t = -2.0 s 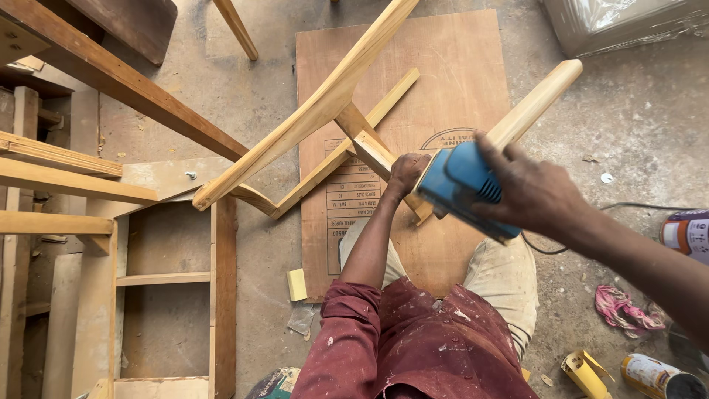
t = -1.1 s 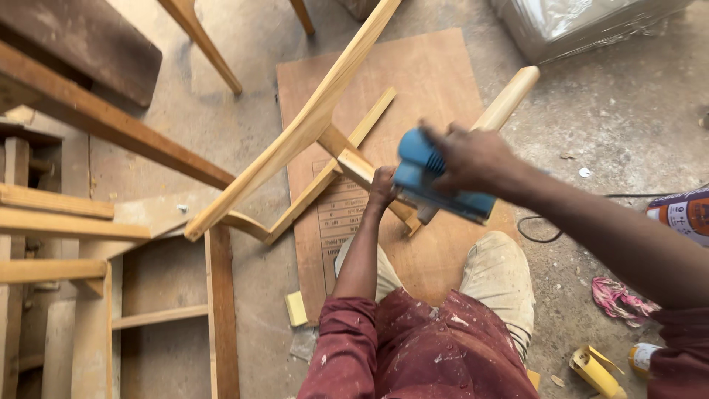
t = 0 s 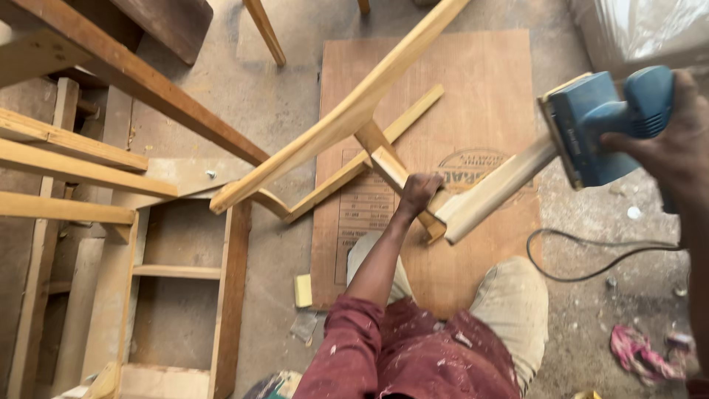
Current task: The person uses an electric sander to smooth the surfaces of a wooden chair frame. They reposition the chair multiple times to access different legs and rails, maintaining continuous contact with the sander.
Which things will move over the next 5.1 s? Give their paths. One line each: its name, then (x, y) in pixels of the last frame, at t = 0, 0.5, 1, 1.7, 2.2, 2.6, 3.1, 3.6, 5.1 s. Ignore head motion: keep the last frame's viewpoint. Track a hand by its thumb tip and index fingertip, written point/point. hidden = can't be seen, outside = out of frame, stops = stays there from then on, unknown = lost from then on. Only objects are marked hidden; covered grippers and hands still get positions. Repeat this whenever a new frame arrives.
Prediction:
blue electric sander: (607, 125) (495, 218) (580, 137) (663, 195) (554, 190) (435, 217) (450, 180) (453, 173) (452, 180)
light wooden chair frame: (393, 172) (398, 172) (394, 177) (434, 187) (440, 184) stops
left hand: (443, 176)/(439, 183) (442, 171)/(443, 184) (445, 181)/(446, 187) (504, 179)/(496, 182) (550, 346)/(545, 291) (452, 289)/(448, 266) (437, 239)/(435, 231) (443, 229)/(439, 226) (468, 223)/(457, 213)
right hand: (607, 141)/(656, 92) (499, 250)/(542, 192) (575, 152)/(616, 123) (658, 219)/(674, 207) (550, 206)/(623, 168) (424, 227)/(474, 214) (425, 181)/(475, 142) (428, 172)/(473, 137) (460, 152)/(482, 139)

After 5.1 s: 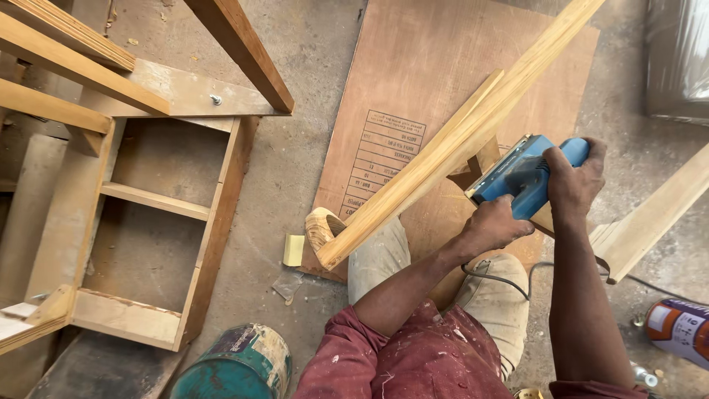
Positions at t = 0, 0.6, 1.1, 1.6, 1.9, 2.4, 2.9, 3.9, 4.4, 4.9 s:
left hand: (532, 229)/(513, 211) (533, 219)/(519, 201) (539, 232)/(522, 213) (529, 228)/(513, 208) (531, 229)/(515, 208) (532, 230)/(514, 210) (525, 233)/(506, 206) (515, 227)/(497, 199) (510, 225)/(493, 200) (501, 217)/(490, 195)
right hand: (551, 151)/(576, 142) (562, 144)/(589, 134) (565, 156)/(592, 144) (553, 149)/(577, 139) (554, 150)/(579, 138) (554, 153)/(579, 140) (552, 153)/(579, 143) (543, 148)/(575, 135) (538, 147)/(569, 136) (527, 148)/(573, 144)

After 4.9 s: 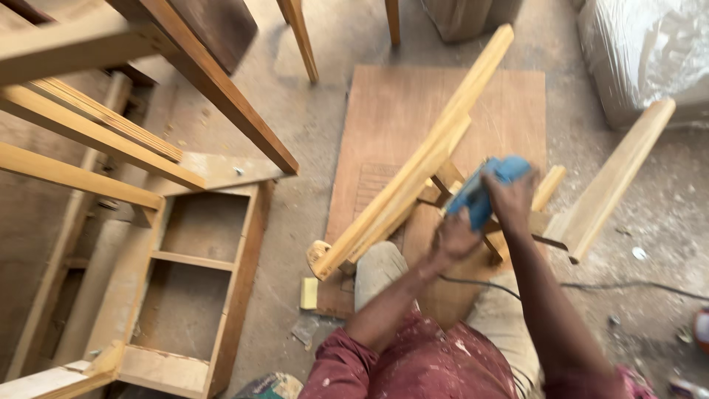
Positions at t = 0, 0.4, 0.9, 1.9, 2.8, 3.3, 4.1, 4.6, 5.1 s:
blue electric sander: (481, 191) (484, 162) (475, 156) (485, 149) (485, 145) (489, 155) (470, 164) (477, 156) (506, 139)
light wooden chair frame: (449, 191) (449, 191) (455, 198) (455, 198) (455, 198) (458, 205) (459, 203) (458, 200) (465, 194)
left hand: (478, 232)/(467, 216) (451, 215)/(452, 210) (381, 183)/(371, 204) (383, 183)/(377, 202) (384, 185)/(380, 199) (384, 184)/(380, 198) (381, 189)/(380, 192) (383, 184)/(377, 200) (380, 190)/(378, 193)
right hand: (482, 171)/(521, 162) (497, 158)/(545, 141) (490, 148)/(536, 138) (501, 138)/(537, 130) (507, 132)/(547, 123) (507, 148)/(544, 135) (481, 154)/(521, 141) (492, 146)/(531, 137) (524, 124)/(562, 118)

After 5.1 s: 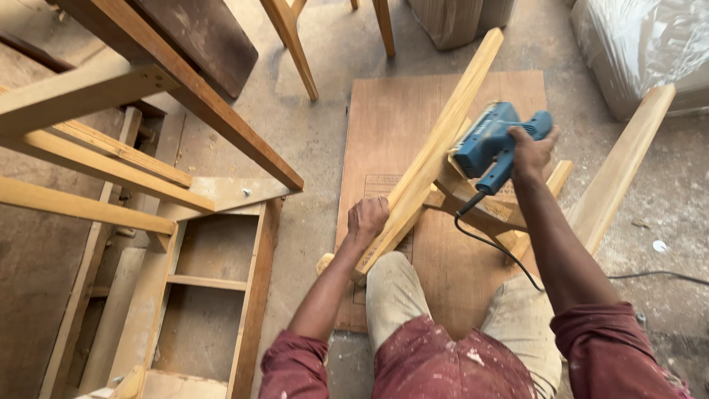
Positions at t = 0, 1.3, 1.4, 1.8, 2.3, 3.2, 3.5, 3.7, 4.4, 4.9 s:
blue electric sander: (498, 146) (469, 143) (470, 126) (457, 145) (494, 106) (504, 56) (479, 93) (492, 71) (508, 56) (469, 105)
left hand: (379, 203)/(378, 207) (377, 208)/(379, 211) (378, 210)/(378, 215) (402, 190)/(399, 194) (410, 167)/(412, 187) (412, 175)/(410, 182) (415, 170)/(413, 177) (420, 162)/(413, 182) (415, 172)/(413, 175) (410, 172)/(408, 178)
right hand: (514, 130)/(552, 123) (468, 134)/(511, 106) (475, 124)/(516, 92) (460, 143)/(504, 105) (500, 102)/(544, 70) (507, 47)/(542, 21) (479, 91)/(519, 37) (497, 69)/(543, 26) (512, 52)/(557, 4) (470, 111)/(505, 52)

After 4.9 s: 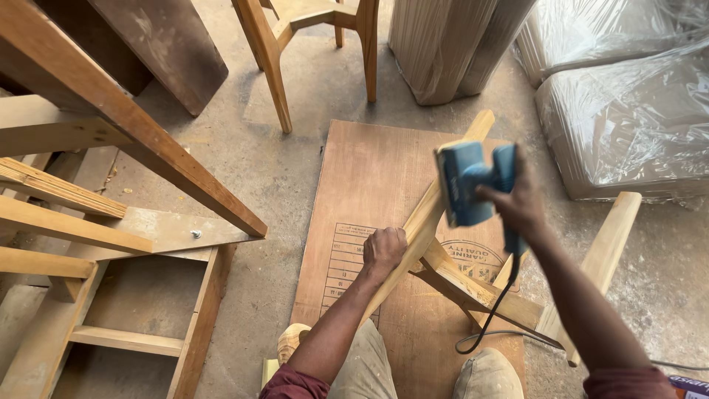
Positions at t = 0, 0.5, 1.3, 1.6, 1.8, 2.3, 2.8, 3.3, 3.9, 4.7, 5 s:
blue electric sander: (476, 186) (527, 119) (514, 108) (507, 115) (482, 152) (434, 242) (380, 338) outside (374, 294) outside outside
light wooden chair frame: (452, 279) (450, 285) (451, 282) (446, 285) (449, 285) (448, 311) (463, 358) (459, 314) (466, 309) (455, 306) (454, 321)
left hand: (398, 236)/(395, 240) (405, 232)/(399, 248) (405, 230)/(398, 247) (399, 230)/(395, 246) (391, 232)/(389, 233) (322, 335)/(318, 343) (277, 376)/(300, 364) (297, 338)/(295, 337) (272, 342)/(297, 343) (291, 334)/(289, 328) (289, 349)/(293, 347)
right hand: (479, 193)/(520, 141) (529, 109)/(570, 57) (517, 106)/(552, 47) (512, 115)/(539, 56) (486, 158)/(509, 94) (439, 257)/(444, 189) (387, 354)/(381, 278) outside (374, 310)/(402, 246) outside outside

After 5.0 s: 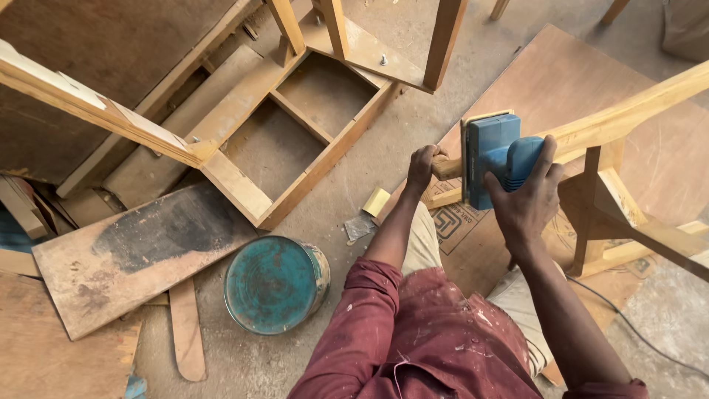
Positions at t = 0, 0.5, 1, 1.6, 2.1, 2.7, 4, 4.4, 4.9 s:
blue electric sander: (498, 160) (481, 150) (456, 158) (491, 169) (493, 167) (486, 169) (492, 174) (509, 170) (553, 157)
light wooden chair frame: (596, 202) (603, 188) (600, 188) (599, 206) (600, 198) (606, 198) (606, 200) (606, 198) (616, 202)
left hand: (436, 157)/(439, 158) (432, 154)/(435, 151) (436, 152)/(435, 152) (440, 156)/(438, 158) (431, 151)/(431, 155) (439, 152)/(432, 139) (436, 149)/(436, 150) (431, 148)/(439, 157) (434, 150)/(441, 160)
right hand: (484, 181)/(551, 142) (470, 178)/(525, 147) (447, 191)/(488, 151) (477, 191)/(540, 156) (474, 190)/(531, 158) (473, 197)/(531, 159) (476, 201)/(536, 169) (493, 192)/(557, 163) (538, 177)/(618, 150)

